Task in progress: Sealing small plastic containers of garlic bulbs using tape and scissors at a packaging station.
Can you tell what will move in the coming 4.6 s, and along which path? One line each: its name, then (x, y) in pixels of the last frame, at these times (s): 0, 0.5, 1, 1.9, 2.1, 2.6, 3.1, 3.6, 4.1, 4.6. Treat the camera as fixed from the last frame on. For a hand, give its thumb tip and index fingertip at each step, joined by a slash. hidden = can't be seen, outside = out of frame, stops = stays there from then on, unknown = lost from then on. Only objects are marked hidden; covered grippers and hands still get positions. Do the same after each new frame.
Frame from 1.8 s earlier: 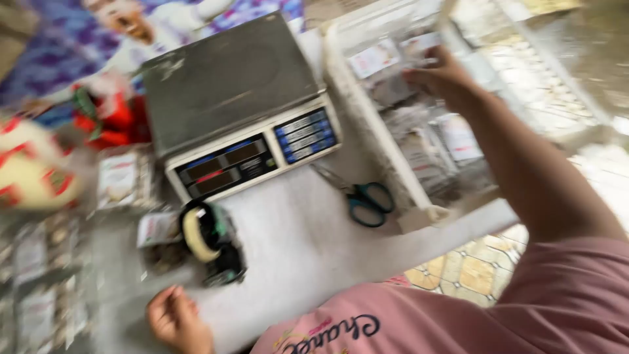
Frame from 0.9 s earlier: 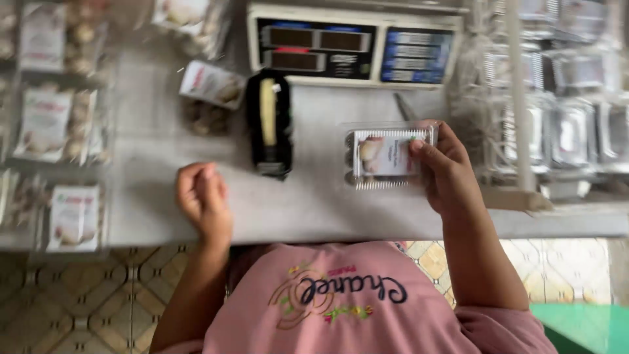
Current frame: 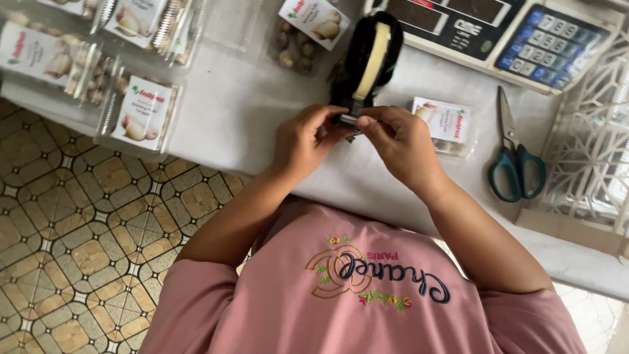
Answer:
strip of clear tape: hidden hidden (347, 166) (338, 173) (340, 167) (337, 166) (337, 171) (329, 183) (377, 191) (395, 198)
left hand: (350, 128)/(347, 108) (348, 130)/(341, 111) (350, 128)/(342, 110) (351, 130)/(356, 132) (352, 130)/(351, 129) (345, 130)/(344, 128) (343, 136)/(341, 141) (314, 171)/(316, 165) (373, 181)/(368, 172) (397, 183)/(380, 151)
right hand: (359, 115)/(359, 111) (365, 110)/(362, 116) (344, 195)/(347, 205) (329, 202)/(327, 207) (327, 198)/(332, 209) (328, 195)/(328, 203) (330, 201)/(333, 205) (340, 205)/(346, 211) (381, 216)/(382, 209) (402, 216)/(405, 212)

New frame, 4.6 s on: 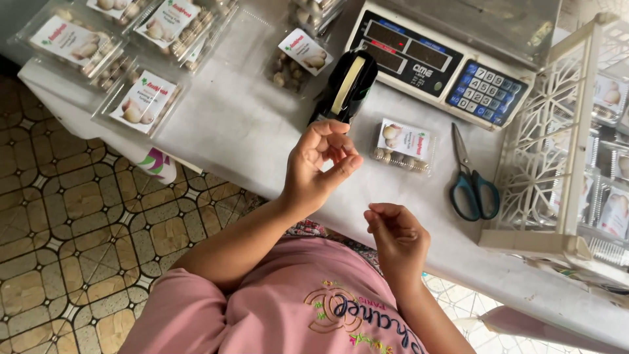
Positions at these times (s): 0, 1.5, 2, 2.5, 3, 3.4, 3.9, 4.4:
strip of clear tape: (362, 185) (408, 174) (421, 209) (421, 223) (411, 168) (402, 147) stops
left hand: (361, 159)/(348, 132) (375, 173)/(375, 152) (397, 191)/(407, 201) (397, 221)/(399, 224) (370, 169)/(373, 153) (359, 162)/(377, 138) (360, 159)/(376, 141) (361, 157)/(377, 144)
right hand: (369, 212)/(372, 209) (440, 208)/(446, 197) (463, 219)/(469, 210) (481, 228)/(489, 213) (448, 189)/(460, 180) (432, 182)/(426, 156) (436, 179)/(425, 158) (438, 181)/(426, 159)

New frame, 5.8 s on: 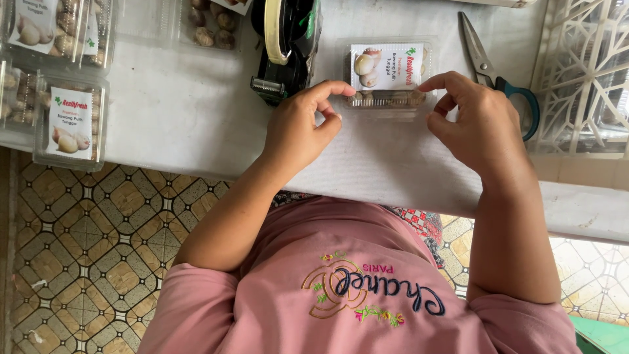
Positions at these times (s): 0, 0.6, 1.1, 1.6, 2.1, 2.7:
left hand: (332, 121)/(350, 97) (332, 120)/(348, 96) (390, 108)/(397, 68) (385, 124)/(408, 81) (383, 115)/(409, 81) (380, 102)/(408, 80)
right hand: (440, 121)/(422, 93) (440, 120)/(423, 94) (438, 120)/(425, 94) (438, 118)/(428, 96) (447, 114)/(436, 118) (444, 110)/(439, 117)

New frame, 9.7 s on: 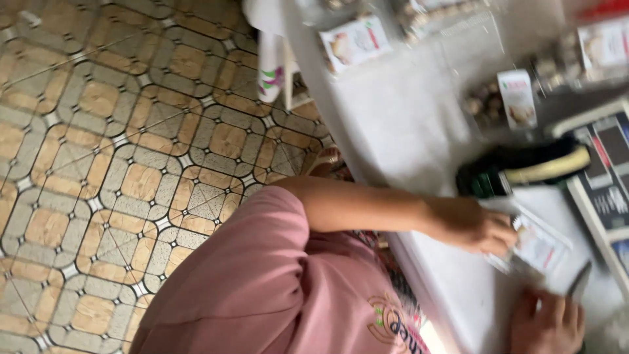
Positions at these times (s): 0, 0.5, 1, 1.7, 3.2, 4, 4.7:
clear garlic container with label: (531, 243) (531, 250) (542, 254) stops
strip of clear tape: hidden hidden hidden hidden (454, 226) (467, 240) (480, 255)
left hand: (495, 250)/(494, 249) (480, 260)/(524, 248) (498, 204)/(505, 169) (496, 203)/(494, 188) (478, 208)/(477, 206) (485, 221)/(484, 209) (482, 224)/(478, 218)
right hand: (542, 292)/(536, 292) (497, 274)/(535, 269) (520, 257)/(529, 244) (528, 204)/(517, 208) (427, 244)/(424, 242) (446, 273)/(456, 265) (476, 291)/(480, 289)

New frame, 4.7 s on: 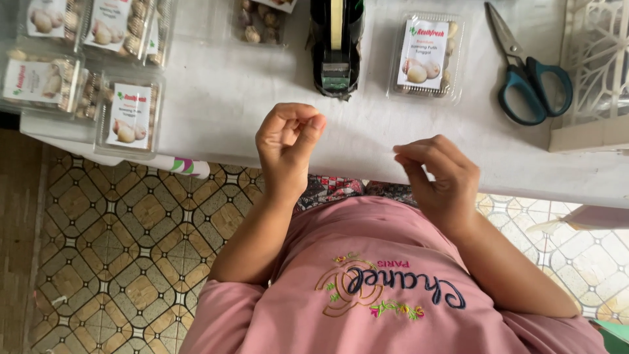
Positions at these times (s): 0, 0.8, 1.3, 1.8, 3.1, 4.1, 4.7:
strip of clear tape: (359, 135) (431, 122) (424, 100) (430, 105) (424, 104) stops
left hand: (323, 120)/(316, 119) (385, 114)/(382, 113) (382, 101)/(384, 87) (383, 101)/(386, 93) (380, 100)/(394, 94) (380, 101)/(394, 95) (383, 95)/(383, 87)
right hand: (400, 153)/(395, 152) (475, 134)/(480, 127) (475, 111)/(464, 93) (481, 115)/(475, 114) (481, 115)/(458, 110) (485, 115)/(458, 108) (485, 110)/(461, 109)

